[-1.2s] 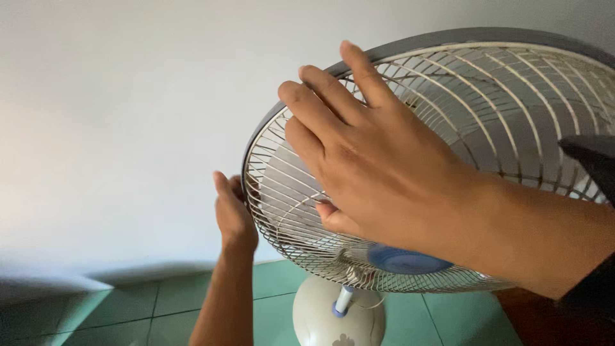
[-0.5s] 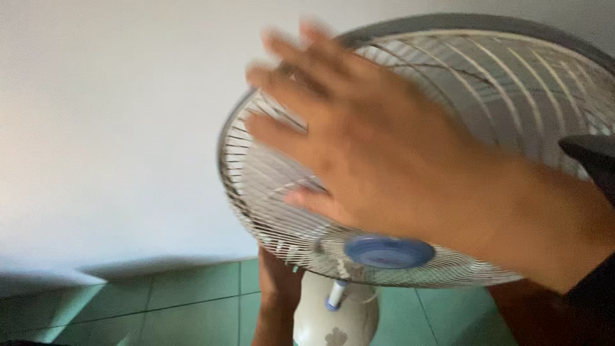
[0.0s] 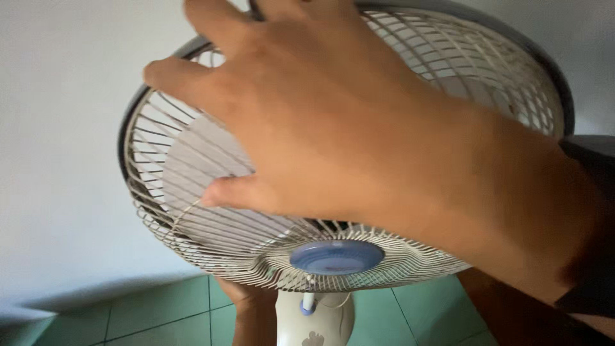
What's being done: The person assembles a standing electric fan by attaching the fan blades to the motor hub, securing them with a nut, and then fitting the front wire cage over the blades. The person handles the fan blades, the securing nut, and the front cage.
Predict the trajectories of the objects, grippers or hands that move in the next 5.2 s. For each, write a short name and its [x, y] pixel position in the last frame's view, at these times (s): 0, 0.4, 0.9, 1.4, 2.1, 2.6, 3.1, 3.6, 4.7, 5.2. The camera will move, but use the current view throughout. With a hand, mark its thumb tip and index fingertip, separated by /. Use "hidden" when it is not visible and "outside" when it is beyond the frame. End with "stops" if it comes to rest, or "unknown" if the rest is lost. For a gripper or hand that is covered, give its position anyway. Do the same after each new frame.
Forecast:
standing electric fan with wire cage: [344, 159] [365, 162] [416, 160] [460, 168] [426, 164] [410, 163] [395, 161] [381, 155] [368, 151] [365, 165]
left hand: [210, 241]/[231, 211] [198, 245]/[216, 226] [302, 216]/outside unknown
right hand: [216, 193]/[156, 70] [201, 203]/[129, 31] unknown

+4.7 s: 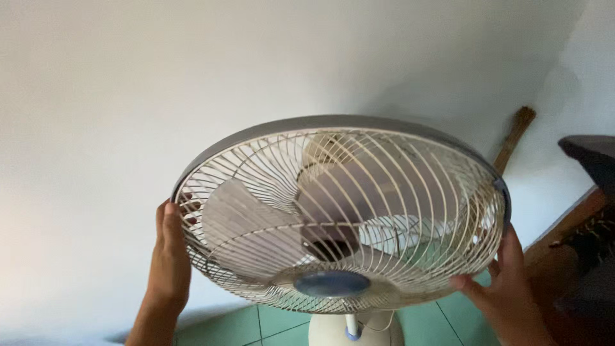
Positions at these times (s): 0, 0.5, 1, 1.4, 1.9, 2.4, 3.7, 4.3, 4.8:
standing electric fan with wire cage: [338, 216] [335, 227] [348, 245] [345, 249] [342, 248] [348, 241] [353, 249] [359, 247] [358, 252]
left hand: [165, 210]/[190, 205] [161, 214]/[179, 207] [254, 272]/[176, 170] [239, 248]/[151, 145] [231, 213]/[154, 136] [230, 221]/[144, 141] [230, 206]/[163, 135] [231, 205]/[166, 132] [246, 214]/[169, 115]
right hand: [451, 271]/[488, 222] [449, 268]/[495, 217] [464, 262]/[525, 186] [460, 239]/[528, 156] [461, 197]/[506, 112] [456, 207]/[516, 107] [523, 114]/[492, 125] [512, 169]/[502, 137] [513, 171]/[501, 131]

